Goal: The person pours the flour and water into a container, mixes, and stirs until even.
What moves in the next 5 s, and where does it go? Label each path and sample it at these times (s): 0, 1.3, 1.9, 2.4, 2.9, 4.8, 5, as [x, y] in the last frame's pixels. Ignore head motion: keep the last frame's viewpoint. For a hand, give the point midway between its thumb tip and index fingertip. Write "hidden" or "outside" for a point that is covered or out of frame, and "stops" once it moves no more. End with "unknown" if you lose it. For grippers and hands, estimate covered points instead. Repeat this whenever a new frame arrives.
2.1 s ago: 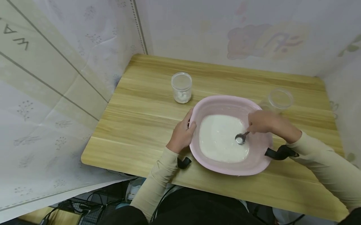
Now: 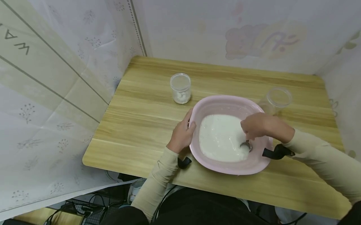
metal spoon: hidden [248, 136] [229, 114] [210, 138] hidden [243, 124] [244, 147]

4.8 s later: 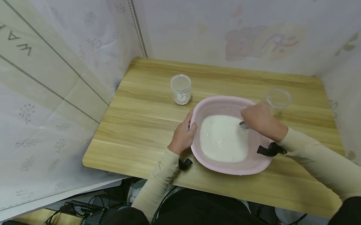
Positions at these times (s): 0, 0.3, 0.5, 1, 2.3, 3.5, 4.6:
metal spoon: [243, 124] [244, 147] [224, 151] [213, 119] [248, 128] [225, 151] [243, 152]
right hand: [245, 119] [238, 142] [226, 145] [215, 121] [250, 125] [225, 145] [241, 145]

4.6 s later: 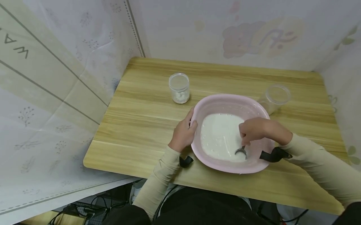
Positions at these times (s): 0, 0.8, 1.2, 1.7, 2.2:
metal spoon: [242, 149] [235, 114] [225, 125] [210, 140] hidden
right hand: [240, 142] [243, 115] unknown

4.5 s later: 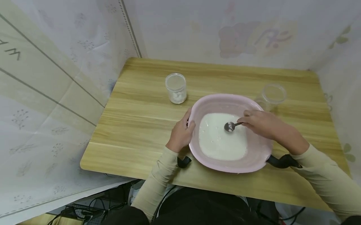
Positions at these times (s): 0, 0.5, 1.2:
metal spoon: [234, 125] [232, 125] [252, 111]
right hand: [237, 125] [239, 122] [258, 109]

